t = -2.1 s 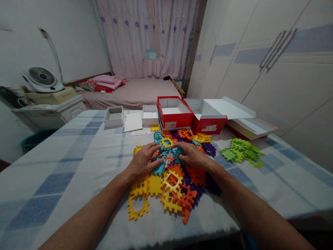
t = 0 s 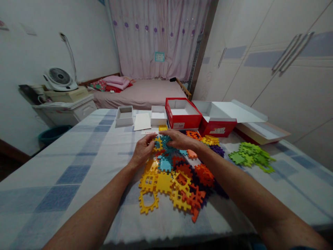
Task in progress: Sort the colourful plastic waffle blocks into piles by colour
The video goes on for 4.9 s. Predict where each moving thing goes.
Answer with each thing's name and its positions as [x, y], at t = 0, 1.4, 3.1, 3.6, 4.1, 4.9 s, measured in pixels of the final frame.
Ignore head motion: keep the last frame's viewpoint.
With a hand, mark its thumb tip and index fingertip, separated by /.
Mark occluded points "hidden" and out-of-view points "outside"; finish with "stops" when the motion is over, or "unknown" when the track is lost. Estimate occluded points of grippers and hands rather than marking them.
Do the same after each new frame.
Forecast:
bunch of teal waffle blocks: [167, 145] [166, 154] [317, 162] [311, 169] stops
left hand: [156, 141]/[158, 136] [162, 142]/[163, 140] [159, 139]/[162, 145] [160, 140]/[163, 144] [161, 143]/[164, 146] [162, 143]/[164, 147]
right hand: [170, 143]/[159, 136] [169, 151]/[167, 147] [301, 162]/[304, 161] [289, 154]/[291, 145] [205, 145]/[203, 141] [207, 141]/[203, 136]

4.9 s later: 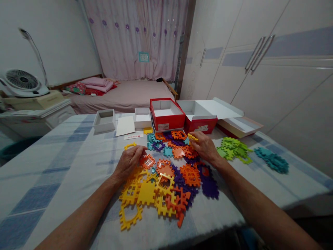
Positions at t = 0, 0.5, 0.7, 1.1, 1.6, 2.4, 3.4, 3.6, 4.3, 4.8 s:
small stack of yellow waffle blocks: [193, 138] [181, 151] [180, 152] [180, 152] [180, 152] [180, 152] [186, 146] [186, 146] [176, 150] [181, 154]
right hand: [190, 141]/[187, 136] [190, 146]/[189, 139] [193, 144]/[191, 137] [194, 143]/[193, 138] [200, 140]/[198, 136] [200, 140]/[198, 136] [193, 138]/[190, 137] [192, 142]/[190, 136] [177, 146]/[180, 148] [185, 153]/[182, 148]

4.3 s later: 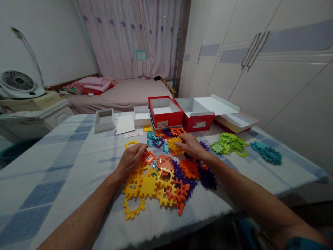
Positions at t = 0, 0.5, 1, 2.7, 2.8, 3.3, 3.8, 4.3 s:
small stack of yellow waffle blocks: [175, 146] [181, 149] [179, 149] [247, 168] stops
few yellow waffle blocks: [165, 176] [165, 176] [165, 176] [165, 176] [165, 176] [165, 176] [162, 175] [146, 187]
right hand: [177, 142]/[179, 144] [184, 148]/[181, 144] [183, 149]/[183, 144] [216, 144]/[223, 135] [216, 143]/[223, 134] [187, 152]/[181, 148] [165, 172]/[159, 166] [145, 186]/[139, 185]

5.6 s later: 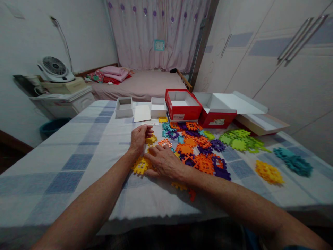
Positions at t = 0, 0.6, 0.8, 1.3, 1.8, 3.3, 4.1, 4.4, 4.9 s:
few yellow waffle blocks: [151, 163] [152, 159] [159, 151] [170, 148] [171, 145] [246, 166] stops
left hand: [148, 125]/[152, 128] [145, 124]/[150, 127] [147, 125]/[151, 127] [149, 129]/[153, 128] [152, 132]/[155, 132] [154, 133]/[156, 134] [149, 129]/[152, 129] [147, 128]/[150, 128] [143, 126]/[146, 126]
right hand: [145, 174]/[147, 159] [148, 164]/[150, 158] [155, 146]/[157, 146] [170, 155]/[168, 140] [172, 145]/[170, 139] [242, 155]/[236, 146] [178, 183]/[174, 167] [182, 171]/[179, 167] [147, 167]/[145, 161]

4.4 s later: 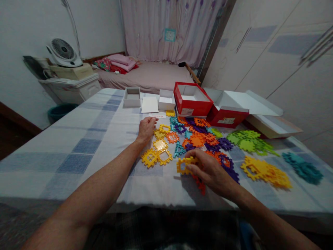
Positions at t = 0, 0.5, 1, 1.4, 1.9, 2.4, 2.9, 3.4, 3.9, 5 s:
large bunch of yellow waffle blocks: [157, 155] [150, 157] [146, 162] [161, 158] [162, 158] [158, 156] [170, 140] [159, 148] [158, 153] [279, 165]
right hand: [189, 164]/[186, 160] [154, 157]/[152, 151] [151, 166]/[147, 157] [165, 157]/[167, 152] [163, 161]/[164, 153] [161, 165]/[160, 156] [171, 140]/[175, 136] [158, 149]/[161, 142] [159, 153]/[154, 138] [287, 159]/[283, 153]

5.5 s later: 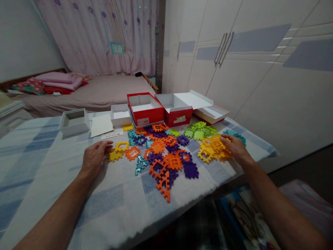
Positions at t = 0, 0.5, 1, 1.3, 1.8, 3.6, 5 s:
handful of yellow waffle blocks: [119, 151] [119, 151] [119, 151] [119, 151] [112, 149] [108, 137] [207, 152]
right hand: [220, 137]/[220, 136] [235, 134]/[227, 135] [184, 139]/[182, 135] [125, 161]/[123, 146] [119, 149]/[119, 147] [108, 136]/[109, 134] [214, 157]/[213, 150]

